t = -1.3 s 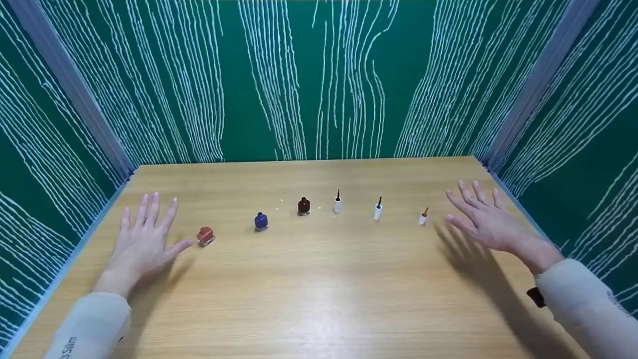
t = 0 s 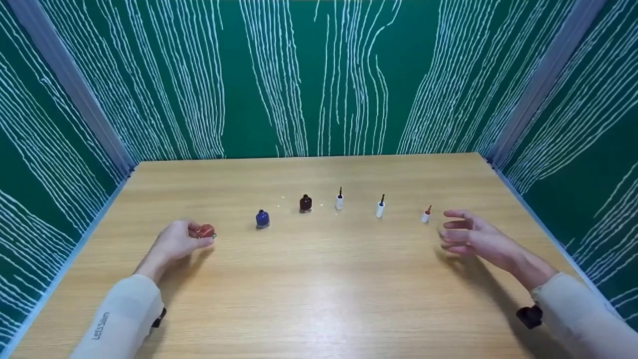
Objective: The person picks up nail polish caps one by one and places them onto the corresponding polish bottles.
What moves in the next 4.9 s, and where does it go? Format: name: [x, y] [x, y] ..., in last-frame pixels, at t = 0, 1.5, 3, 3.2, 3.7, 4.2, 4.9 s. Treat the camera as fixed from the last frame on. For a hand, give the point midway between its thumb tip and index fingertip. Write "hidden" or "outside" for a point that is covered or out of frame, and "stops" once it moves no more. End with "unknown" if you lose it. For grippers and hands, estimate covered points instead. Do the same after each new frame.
red nail polish bottle: [205, 232] [212, 234] [272, 255] [282, 251] [303, 256] [310, 251] [321, 252]
left hand: [221, 233] [229, 233] [290, 256] [299, 255] [322, 260] [327, 255] [339, 256]
right hand: [455, 221] [444, 234] [442, 233] [442, 232] [451, 221] [447, 218] [441, 213]

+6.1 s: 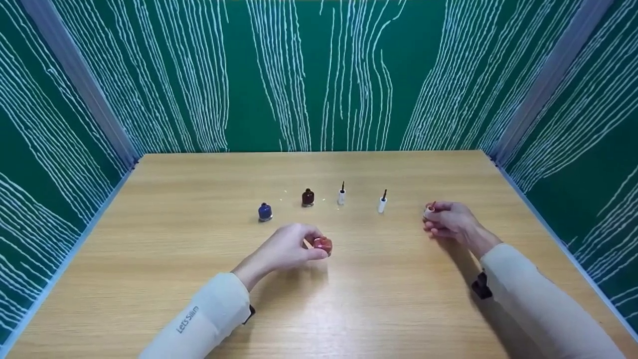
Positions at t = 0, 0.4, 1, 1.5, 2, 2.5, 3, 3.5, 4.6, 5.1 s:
red nail polish bottle: [323, 245] [324, 246] [323, 244] [322, 245] [325, 245] [329, 242] [329, 238] [331, 235] [331, 233] [335, 231]
white cap with red brush: [428, 211] [426, 213] [419, 225] [404, 234] [391, 234] [383, 223] [379, 221] [379, 221] [369, 218] [366, 216]
left hand: [340, 250] [342, 250] [342, 248] [340, 248] [343, 247] [347, 245] [346, 241] [349, 237] [351, 235] [355, 234]
right hand: [439, 208] [438, 209] [429, 223] [415, 236] [400, 235] [393, 226] [387, 221] [390, 220] [383, 216] [379, 216]

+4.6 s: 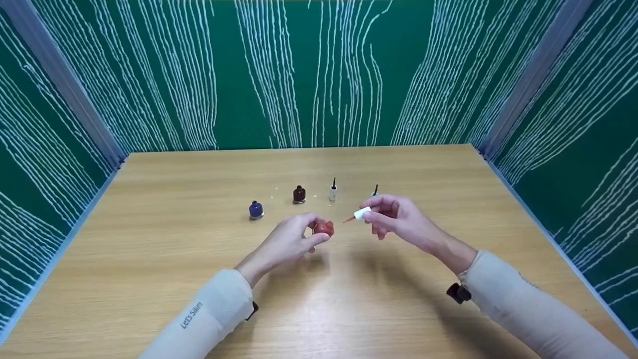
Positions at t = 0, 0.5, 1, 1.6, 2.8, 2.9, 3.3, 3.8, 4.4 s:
red nail polish bottle: [323, 229] [327, 227] [329, 228] [329, 230] [331, 228] [332, 228] [337, 223] [331, 228] [331, 229]
white cap with red brush: [361, 213] [358, 212] [356, 212] [354, 214] [346, 220] [347, 220] [349, 215] [344, 221] [344, 223]
left hand: [343, 231] [347, 230] [349, 230] [349, 232] [351, 232] [351, 231] [357, 227] [351, 233] [351, 234]
right hand: [375, 212] [370, 211] [369, 211] [366, 213] [357, 221] [356, 220] [360, 216] [355, 223] [355, 224]

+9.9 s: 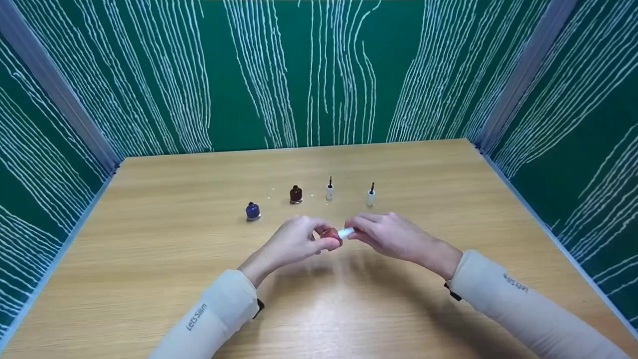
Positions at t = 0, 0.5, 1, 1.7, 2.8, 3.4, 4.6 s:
red nail polish bottle: [332, 237] [330, 238] [333, 240] [334, 240] [329, 249] [322, 253] [299, 249]
white cap with red brush: [346, 232] [345, 235] [347, 236] [348, 237] [342, 245] [330, 246] [300, 239]
left hand: [352, 239] [351, 241] [353, 243] [352, 242] [347, 251] [337, 256] [309, 248]
right hand: [360, 233] [358, 237] [362, 234] [363, 237] [358, 245] [345, 245] [316, 247]

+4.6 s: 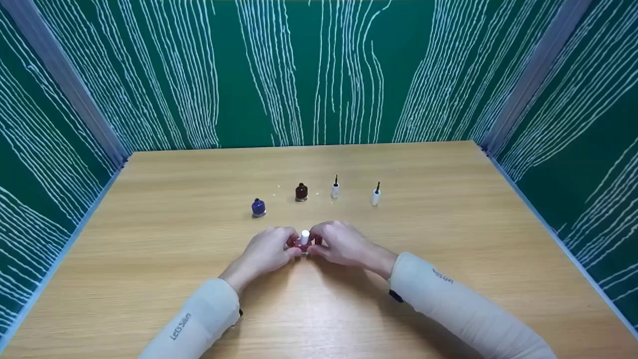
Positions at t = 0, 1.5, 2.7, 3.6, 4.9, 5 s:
white cap with red brush: [305, 236] [298, 238] [292, 232] stops
left hand: [314, 246] [308, 250] [301, 241] [274, 197] [273, 204] [274, 204]
right hand: [321, 245] [318, 246] [310, 238] [370, 204] [376, 216] [375, 216]

